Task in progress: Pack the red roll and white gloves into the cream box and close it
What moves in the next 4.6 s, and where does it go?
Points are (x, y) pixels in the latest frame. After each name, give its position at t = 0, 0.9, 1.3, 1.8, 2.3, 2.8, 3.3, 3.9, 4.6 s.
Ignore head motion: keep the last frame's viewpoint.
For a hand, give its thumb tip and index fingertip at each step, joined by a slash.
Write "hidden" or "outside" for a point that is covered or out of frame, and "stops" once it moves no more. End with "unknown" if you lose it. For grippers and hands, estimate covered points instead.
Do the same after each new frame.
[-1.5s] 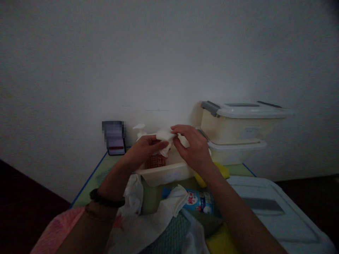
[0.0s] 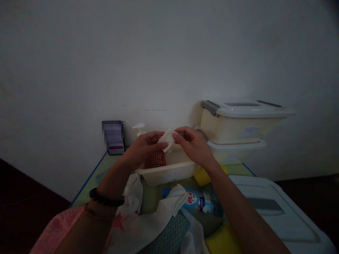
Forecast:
left hand: (170, 146)/(172, 138) (171, 151)/(170, 143) (166, 147)/(165, 142) (161, 142)/(159, 137) (159, 143)/(162, 139) (168, 141)/(166, 137) (171, 146)/(169, 137) (169, 144)/(163, 137) (169, 142)/(166, 135)
right hand: (173, 135)/(172, 135) (169, 142)/(176, 140) (171, 141)/(172, 139) (174, 135)/(174, 136) (171, 139)/(172, 139) (172, 140)/(168, 130) (174, 136)/(171, 132) (173, 139)/(170, 135) (174, 134)/(174, 138)

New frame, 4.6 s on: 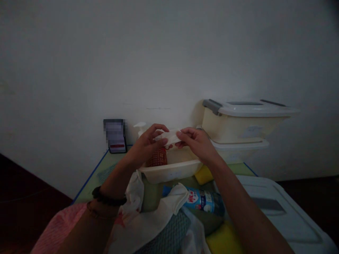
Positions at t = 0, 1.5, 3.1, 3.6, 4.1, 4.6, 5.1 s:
white latex glove: (171, 138) (172, 139) (171, 152) (172, 159) (172, 157) stops
white latex glove: (155, 220) (155, 220) (155, 220) (155, 220) (155, 220) (155, 220) (152, 229)
left hand: (171, 141)/(167, 134) (172, 145)/(168, 139) (160, 148)/(162, 154) (161, 151)/(162, 158) (160, 154)/(158, 163) (164, 161)/(163, 168) (177, 196)/(180, 202)
right hand: (175, 133)/(176, 137) (174, 135)/(173, 139) (169, 146)/(170, 149) (171, 151)/(168, 154) (167, 149)/(167, 147) (179, 154)/(181, 156) (190, 165)/(189, 168)

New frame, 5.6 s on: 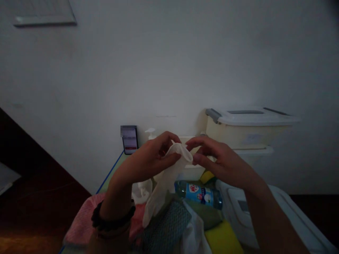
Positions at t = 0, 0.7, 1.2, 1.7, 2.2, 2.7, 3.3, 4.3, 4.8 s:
white latex glove: (164, 181) (168, 191) (175, 170) (181, 165) (187, 167) (184, 168) (191, 151) (201, 149) (201, 151)
left hand: (181, 154)/(181, 147) (187, 164)/(175, 166) (182, 151)/(176, 148) (182, 140)/(178, 140) (190, 156)/(190, 147) (192, 154)/(189, 156) (177, 162)/(179, 154) (178, 157)/(174, 150) (178, 152)/(176, 149)
right hand: (190, 157)/(186, 150) (181, 159)/(183, 157) (194, 146)/(198, 147) (190, 146)/(191, 141) (196, 141)/(199, 141) (196, 144)/(199, 149) (227, 124)/(226, 126) (239, 118)/(236, 119) (236, 120)/(233, 122)

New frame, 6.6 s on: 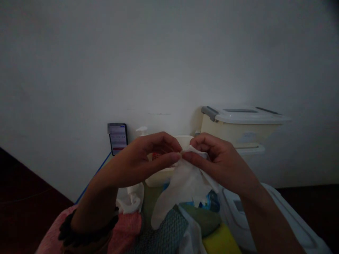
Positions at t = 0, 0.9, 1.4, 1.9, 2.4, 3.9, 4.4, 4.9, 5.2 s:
white latex glove: (183, 183) (183, 178) (183, 178) (183, 179) (183, 178) (182, 174) (183, 174) (185, 176) (187, 175)
left hand: (180, 157)/(182, 156) (183, 159)/(181, 152) (175, 155)/(172, 153) (176, 158)/(170, 153) (173, 158)/(173, 152) (170, 151)/(164, 143) (172, 149)/(165, 142) (174, 155)/(168, 150) (171, 150)/(165, 146)
right hand: (183, 155)/(188, 154) (187, 160)/(193, 153) (196, 155)/(202, 154) (198, 161)/(202, 159) (199, 165)/(202, 159) (199, 152)/(199, 148) (198, 152)/(193, 146) (196, 158)/(193, 146) (201, 152)/(203, 150)

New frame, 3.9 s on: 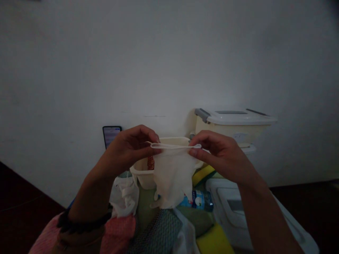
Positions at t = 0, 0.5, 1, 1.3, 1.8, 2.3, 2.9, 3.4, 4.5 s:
left hand: (161, 152)/(155, 145) (163, 151)/(157, 144) (165, 156)/(159, 151) (162, 152)/(157, 148) (160, 153)/(156, 150) (160, 151)/(155, 147) (156, 147)/(153, 147) (162, 158)/(161, 157) (159, 150)/(158, 148)
right hand: (189, 153)/(189, 149) (188, 153)/(184, 147) (185, 159)/(183, 147) (191, 153)/(193, 151) (189, 148)/(193, 149) (190, 147)/(193, 149) (185, 158)/(191, 152) (186, 154)/(189, 151) (190, 151)/(192, 153)

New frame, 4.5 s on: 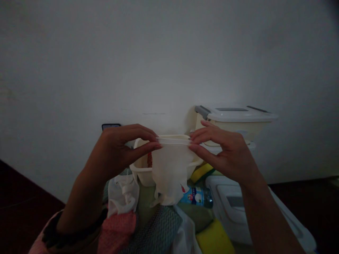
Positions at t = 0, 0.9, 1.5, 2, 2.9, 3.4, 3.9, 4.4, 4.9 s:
white latex glove: (170, 171) (172, 169) (176, 170) (172, 167) (171, 164) (176, 167) (176, 174) (179, 173) (179, 176)
left hand: (159, 147)/(158, 145) (159, 143)/(157, 142) (163, 147)/(160, 147) (159, 137)/(157, 134) (161, 130)/(156, 125) (169, 136)/(162, 127) (178, 147)/(173, 137) (178, 148)/(171, 136) (179, 150)/(172, 136)
right hand: (191, 148)/(192, 150) (192, 146)/(196, 146) (195, 145)/(201, 148) (192, 143)/(197, 141) (194, 140)/(194, 127) (188, 150)/(189, 145) (181, 151)/(181, 148) (196, 141)/(188, 142) (187, 157)/(185, 157)

